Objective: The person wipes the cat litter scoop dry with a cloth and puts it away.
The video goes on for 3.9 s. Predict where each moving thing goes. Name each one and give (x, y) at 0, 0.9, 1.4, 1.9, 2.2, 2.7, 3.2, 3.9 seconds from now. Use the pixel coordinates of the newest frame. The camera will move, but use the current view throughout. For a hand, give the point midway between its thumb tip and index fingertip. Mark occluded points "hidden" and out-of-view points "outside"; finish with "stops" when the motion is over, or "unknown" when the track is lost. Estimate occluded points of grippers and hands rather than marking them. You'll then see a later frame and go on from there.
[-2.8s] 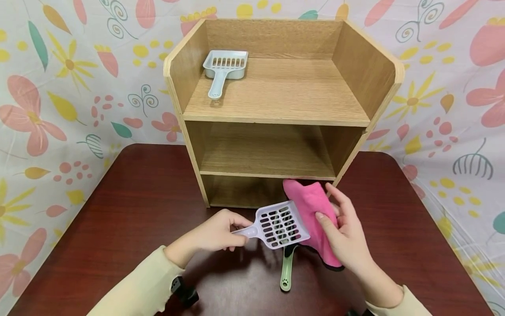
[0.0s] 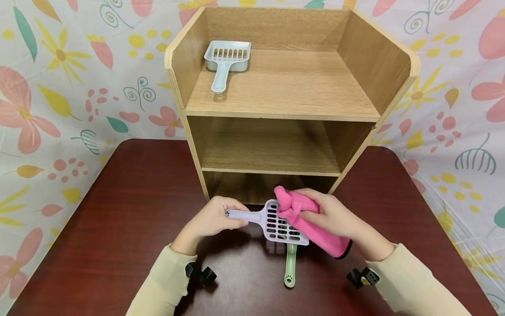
lavender litter scoop: (270, 220) (276, 236) (273, 225) (274, 231) (272, 231) (266, 218) (265, 206) (278, 192)
pink cloth with black backing: (308, 221) (295, 224) (309, 221) (300, 222) (296, 220) (309, 219) (308, 214) (309, 206)
left hand: (256, 220) (260, 225) (257, 221) (259, 223) (257, 221) (249, 215) (248, 207) (263, 209)
right hand: (305, 204) (287, 209) (302, 205) (293, 207) (291, 206) (308, 200) (317, 197) (327, 198)

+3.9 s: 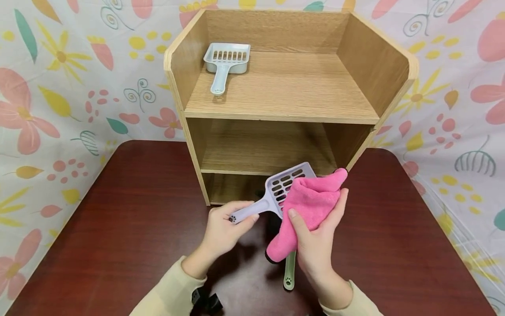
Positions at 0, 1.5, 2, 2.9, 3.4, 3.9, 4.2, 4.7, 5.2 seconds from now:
lavender litter scoop: (278, 194) (280, 198) (280, 199) (272, 212) (270, 222) (270, 223) (273, 223) (271, 220) (271, 217)
pink cloth with black backing: (308, 208) (309, 211) (314, 210) (317, 210) (302, 227) (305, 229) (317, 227) (309, 229) (321, 225)
left hand: (263, 211) (267, 217) (266, 216) (255, 220) (258, 224) (261, 224) (260, 224) (261, 221) (258, 219)
right hand: (327, 200) (329, 205) (331, 200) (332, 195) (305, 216) (292, 223) (302, 221) (290, 220) (305, 216)

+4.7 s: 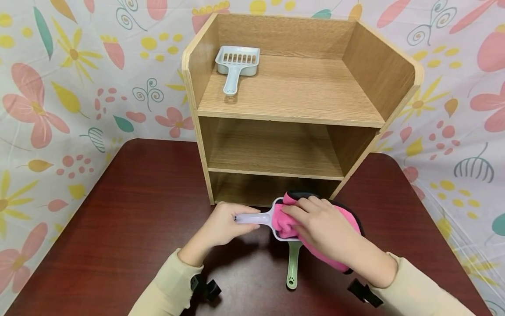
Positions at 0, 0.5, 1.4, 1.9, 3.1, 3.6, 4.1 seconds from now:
pink cloth with black backing: (314, 228) (326, 225) (314, 224) (311, 220) (320, 222) (319, 227) (318, 233)
right hand: (296, 219) (310, 216) (296, 215) (311, 211) (334, 206) unknown

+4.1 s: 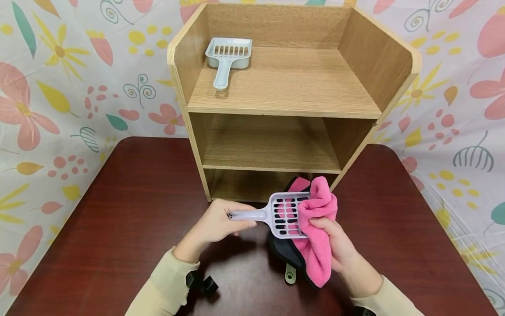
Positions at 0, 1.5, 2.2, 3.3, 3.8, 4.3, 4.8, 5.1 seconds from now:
lavender litter scoop: (275, 215) (274, 220) (272, 217) (273, 218) (273, 221) (275, 227) (275, 229) (278, 237)
pink cloth with black backing: (315, 228) (316, 227) (322, 222) (315, 219) (319, 215) (310, 214) (302, 215) (293, 218)
left hand: (263, 219) (263, 221) (258, 218) (261, 219) (260, 222) (262, 226) (263, 229) (265, 233)
right hand: (313, 216) (312, 217) (319, 211) (315, 208) (320, 210) (311, 208) (302, 212) (296, 215)

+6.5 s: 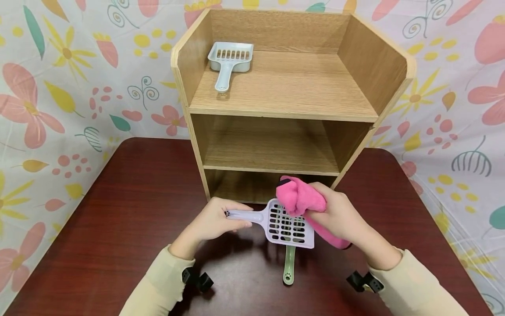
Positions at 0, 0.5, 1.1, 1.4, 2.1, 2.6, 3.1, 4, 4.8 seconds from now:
lavender litter scoop: (273, 221) (267, 214) (268, 204) (272, 203) (283, 200) (279, 205) (276, 208) (269, 184) (280, 146)
pink cloth with black backing: (310, 208) (309, 208) (312, 209) (312, 208) (310, 211) (319, 207) (326, 207) (372, 204) (372, 212)
left hand: (259, 219) (253, 214) (254, 209) (260, 212) (272, 215) (268, 217) (260, 218) (242, 192) (238, 156)
right hand: (313, 201) (310, 203) (311, 198) (313, 197) (314, 199) (321, 196) (332, 197) (378, 198) (380, 205)

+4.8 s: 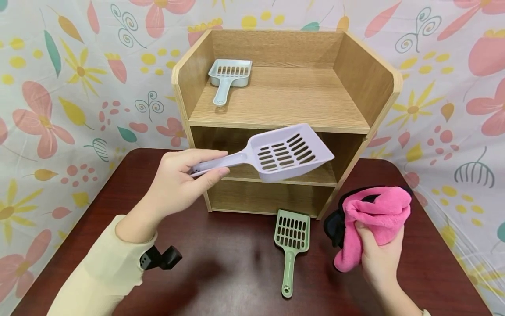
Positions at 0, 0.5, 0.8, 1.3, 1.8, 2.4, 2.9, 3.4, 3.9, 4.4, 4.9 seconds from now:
lavender litter scoop: (273, 155) (269, 125) (266, 118) (268, 105) (268, 97) (269, 87) (269, 82) (270, 80) stops
left hand: (233, 165) (237, 140) (242, 129) (242, 119) (261, 115) (272, 109) (276, 102) (277, 96) (278, 97) (278, 102) (271, 111)

